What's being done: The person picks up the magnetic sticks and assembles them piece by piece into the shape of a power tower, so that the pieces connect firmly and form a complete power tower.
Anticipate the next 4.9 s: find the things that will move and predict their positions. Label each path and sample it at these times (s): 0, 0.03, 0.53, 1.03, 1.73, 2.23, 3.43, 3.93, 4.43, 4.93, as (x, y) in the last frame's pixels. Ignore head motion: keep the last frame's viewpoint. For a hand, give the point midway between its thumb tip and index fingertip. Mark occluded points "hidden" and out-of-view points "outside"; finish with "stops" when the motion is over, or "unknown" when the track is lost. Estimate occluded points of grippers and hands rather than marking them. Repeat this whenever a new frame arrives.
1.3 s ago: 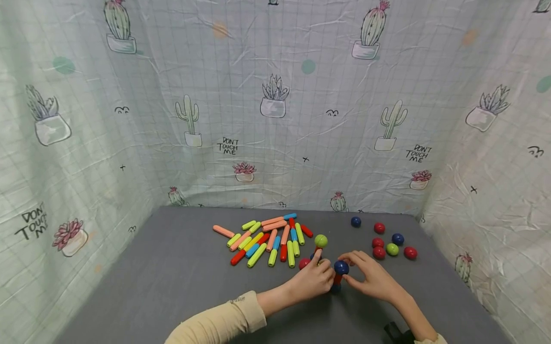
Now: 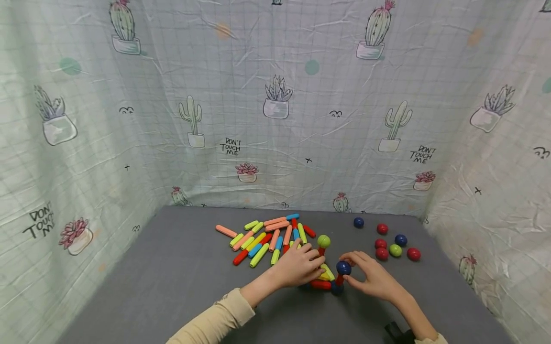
long yellow magnetic stick: (324, 275) (324, 275) (324, 277) (319, 275) (306, 260) (320, 242) (324, 274) (323, 277) (324, 277) (319, 270)
left hand: (323, 269) (324, 269) (327, 261) (300, 267) (297, 259) (308, 241) (319, 271) (314, 275) (314, 270) (308, 259)

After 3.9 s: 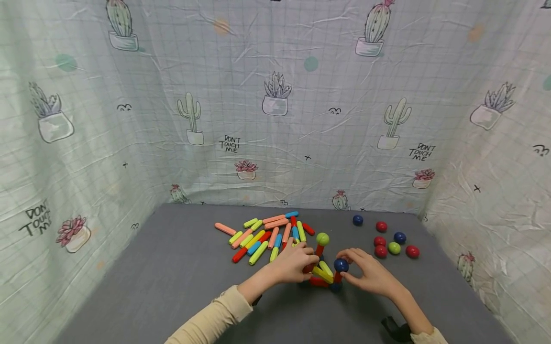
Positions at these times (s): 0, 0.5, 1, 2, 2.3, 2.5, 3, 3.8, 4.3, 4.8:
long yellow magnetic stick: (322, 274) (323, 274) (318, 268) (317, 270) (317, 270) (317, 270) (316, 270) (313, 257) stops
left hand: (313, 273) (313, 268) (307, 257) (290, 265) (293, 277) (293, 279) (295, 273) (298, 258) (288, 251) (288, 249)
right hand: (337, 268) (338, 267) (330, 271) (339, 258) (328, 255) (321, 254) (324, 259) (341, 280) (350, 260) (336, 261)

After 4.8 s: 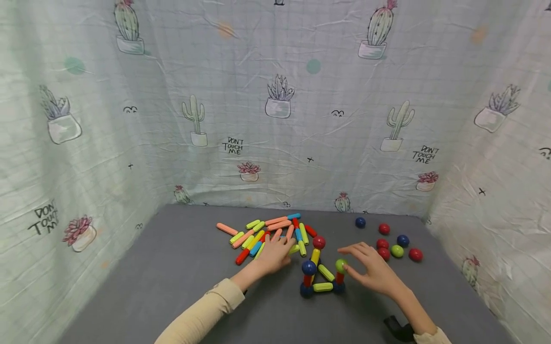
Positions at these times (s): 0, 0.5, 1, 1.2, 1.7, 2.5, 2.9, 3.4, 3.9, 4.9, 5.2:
long yellow magnetic stick: (315, 257) (315, 257) (315, 257) (315, 257) (315, 257) (315, 257) (315, 257) (315, 257) (318, 256) (324, 253) (328, 255)
long lime-green magnetic stick: (294, 248) (300, 234) (328, 259) (331, 268) (330, 277) (328, 274) (328, 274) (328, 275) (328, 276) (325, 273) (319, 269)
left hand: (291, 250) (303, 237) (331, 262) (332, 270) (329, 274) (320, 270) (319, 273) (320, 274) (321, 271) (303, 279) (302, 267)
right hand: (339, 262) (338, 264) (340, 268) (341, 267) (341, 267) (341, 268) (342, 269) (342, 269) (342, 264) (344, 289) (336, 293)

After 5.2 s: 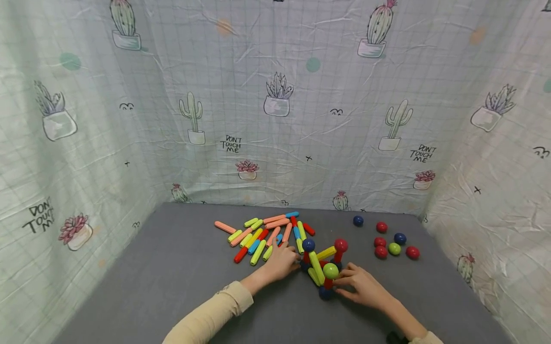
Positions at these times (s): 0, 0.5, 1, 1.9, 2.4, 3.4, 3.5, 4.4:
long lime-green magnetic stick: (317, 268) (317, 268) (316, 265) (316, 251) stops
left hand: (300, 265) (314, 288) (314, 287) (275, 250) (274, 229) (277, 225) (277, 222) (274, 219)
right hand: (334, 292) (343, 271) (343, 271) (348, 256) (337, 259) (338, 263) stops

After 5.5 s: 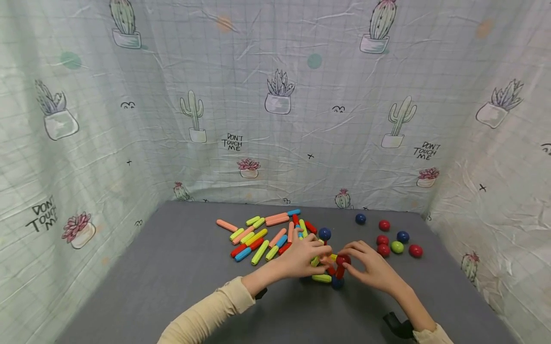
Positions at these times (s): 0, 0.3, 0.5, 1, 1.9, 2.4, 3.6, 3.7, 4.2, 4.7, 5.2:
short lime-green magnetic stick: (272, 252) (272, 252) (272, 252) (272, 252) (273, 252) (273, 251) (315, 237) (325, 244) (329, 256) stops
left hand: (329, 262) (328, 266) (327, 267) (323, 268) (303, 250) (275, 253) (317, 241) (325, 248) (328, 261) (326, 260) (305, 268)

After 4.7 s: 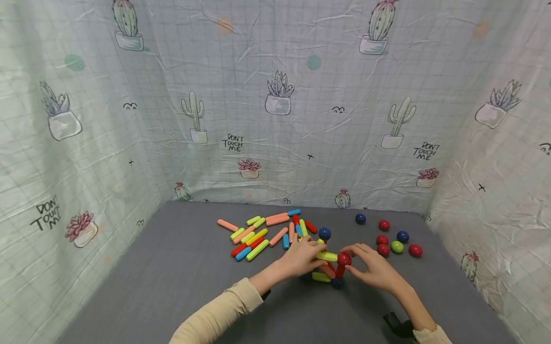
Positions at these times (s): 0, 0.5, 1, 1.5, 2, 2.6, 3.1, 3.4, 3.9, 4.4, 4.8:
long lime-green magnetic stick: hidden (318, 247) (322, 246) (330, 249) (330, 249) (330, 257) (331, 257) (330, 257) (330, 257) (330, 257) hidden
short lime-green magnetic stick: (327, 256) (327, 257) (324, 255) (320, 253) (321, 253) (318, 247) (319, 246) (319, 246) (319, 246) (319, 246) hidden
short red magnetic stick: (289, 248) (289, 248) (289, 248) (289, 248) (289, 248) (289, 248) (293, 250) (293, 247) (293, 240) (292, 232) (330, 257)
left hand: (325, 259) (304, 267) (301, 268) (303, 261) (322, 299) (298, 289) (292, 254) (291, 249) (287, 255) (295, 237) (330, 261)
right hand: (342, 263) (342, 263) (341, 269) (348, 248) (341, 245) (345, 262) stops

